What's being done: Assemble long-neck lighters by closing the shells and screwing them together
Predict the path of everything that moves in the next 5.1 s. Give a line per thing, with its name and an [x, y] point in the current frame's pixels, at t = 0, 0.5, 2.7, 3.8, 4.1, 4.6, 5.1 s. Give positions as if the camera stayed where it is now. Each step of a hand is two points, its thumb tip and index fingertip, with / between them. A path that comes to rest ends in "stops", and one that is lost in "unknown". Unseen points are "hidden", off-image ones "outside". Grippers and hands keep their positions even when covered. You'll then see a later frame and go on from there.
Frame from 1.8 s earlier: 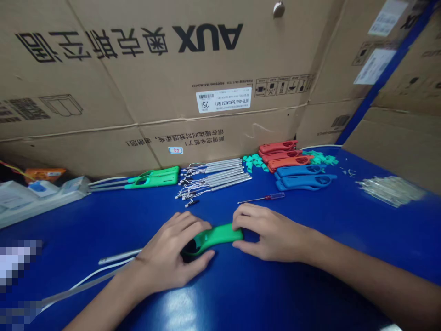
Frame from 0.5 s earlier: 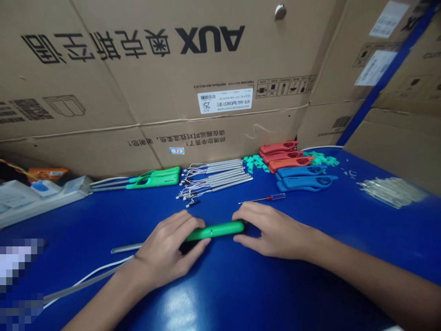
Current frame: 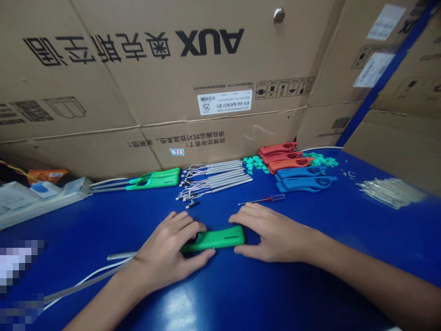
green long-neck lighter: [207, 240] [208, 240] [212, 242] [216, 248] stops
left hand: [211, 248]/[205, 236] [210, 249]/[208, 235] [212, 251]/[212, 238] [220, 258]/[226, 244] stops
right hand: [238, 252]/[229, 226] [237, 252]/[234, 233] [327, 138]/[326, 143] [238, 235]/[233, 240] [236, 242]/[237, 248] [238, 246]/[234, 251] [249, 250]/[234, 255]

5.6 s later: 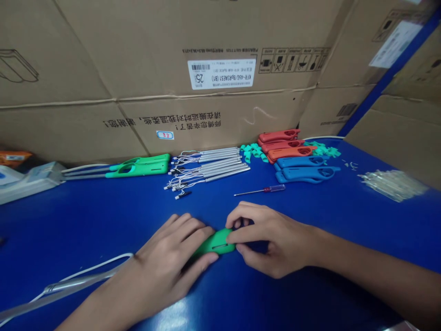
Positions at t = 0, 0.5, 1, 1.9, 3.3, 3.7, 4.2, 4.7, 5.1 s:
small screwdriver with purple-red handle: [264, 190] [264, 190] [264, 190] [264, 190] [251, 203] [253, 194] [246, 209] [246, 210] [242, 213]
left hand: [210, 255]/[218, 237] [211, 253]/[218, 237] [212, 255]/[219, 240] [214, 257]/[220, 241] [208, 255]/[230, 240] [212, 258]/[229, 240] [213, 259]/[234, 239] [216, 259]/[235, 239] [216, 259]/[233, 242]
right hand: [244, 246]/[231, 254] [241, 244]/[226, 245] [233, 238]/[226, 243] [233, 238]/[234, 240] [252, 207]/[240, 199] [247, 202]/[247, 214] [240, 219]/[238, 216] [240, 221]/[236, 218] [236, 227]/[227, 219]

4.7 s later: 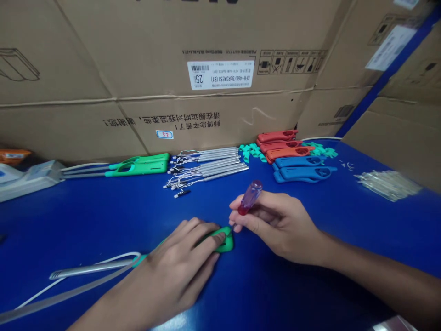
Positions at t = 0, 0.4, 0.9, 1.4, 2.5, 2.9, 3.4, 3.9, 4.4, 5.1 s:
green long-neck lighter: [209, 241] [209, 240] [209, 240] [208, 241] [208, 241] [206, 242] [142, 263] [208, 239] stops
small screwdriver with purple-red handle: [244, 208] [240, 211] [237, 215] [237, 216] [235, 221] [232, 217] [238, 225] [237, 218] [237, 217] [240, 216]
left hand: [214, 256]/[234, 237] [214, 256]/[231, 240] [214, 257]/[233, 239] [214, 256]/[233, 241] [214, 256]/[227, 246] [209, 257]/[232, 242] [207, 262]/[241, 242] [213, 258]/[231, 245] stops
right hand: [238, 219]/[234, 216] [234, 224]/[226, 216] [231, 227]/[225, 235] [229, 229]/[227, 234] [222, 237]/[231, 236] [221, 236]/[228, 234] [225, 242]/[223, 238] [230, 229]/[228, 235] [228, 234]/[229, 233] [222, 233]/[237, 230]

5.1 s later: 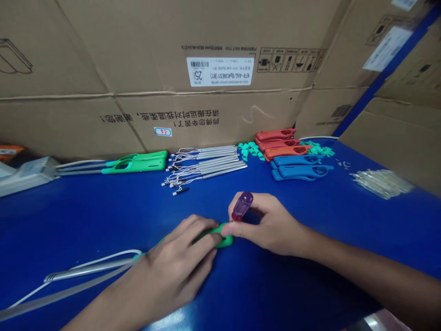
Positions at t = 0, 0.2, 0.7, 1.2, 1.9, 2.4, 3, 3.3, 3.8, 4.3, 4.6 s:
small screwdriver with purple-red handle: [239, 212] [235, 208] [230, 214] [232, 210] [234, 218] [234, 210] [240, 212] [238, 208] [241, 212] [240, 213] [237, 213]
right hand: [221, 229]/[235, 227] [221, 227]/[228, 224] [228, 226]/[229, 231] [227, 225]/[227, 227] [225, 233]/[229, 229] [229, 229]/[226, 173] [241, 225]/[232, 195] [250, 212]/[233, 183] [244, 226]/[239, 198] [247, 225]/[238, 197] [245, 228]/[235, 196]

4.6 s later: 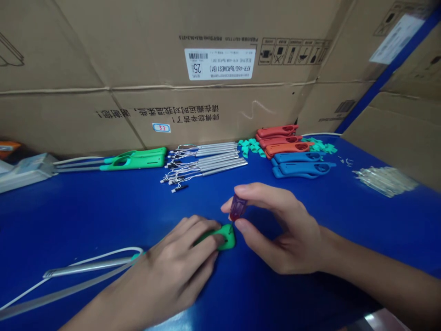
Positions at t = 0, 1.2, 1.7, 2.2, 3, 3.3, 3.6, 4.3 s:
small screwdriver with purple-red handle: [236, 211] [234, 216] [235, 216] [235, 217] [237, 219] [235, 218] [234, 216] [236, 221]
right hand: [245, 226]/[234, 193] [245, 228]/[225, 197] [246, 229]/[226, 199] [245, 232]/[223, 196] [239, 232]/[224, 202] [239, 232]/[222, 198] [242, 232]/[223, 202] [238, 233]/[221, 209]

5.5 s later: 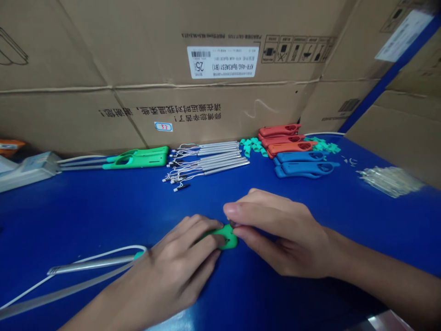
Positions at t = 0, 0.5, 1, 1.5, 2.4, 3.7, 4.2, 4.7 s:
green long-neck lighter: [212, 235] [211, 235] [211, 235] [212, 236] [195, 238] [134, 162] [131, 161] [136, 152]
small screwdriver with purple-red handle: [235, 222] [236, 221] [235, 220] [237, 220] [269, 182] [263, 203] [260, 204] [258, 205]
left hand: [217, 252]/[234, 243] [218, 253]/[236, 244] [216, 252]/[234, 243] [216, 253]/[236, 242] [204, 253]/[206, 222] [123, 170]/[133, 161] [135, 166]/[136, 157] [135, 160]/[137, 152]
right hand: [246, 232]/[218, 219] [246, 230]/[222, 211] [246, 229]/[222, 209] [245, 227]/[224, 208] [268, 192]/[262, 151] [256, 206]/[233, 178] [254, 209]/[230, 180] [254, 210]/[229, 182]

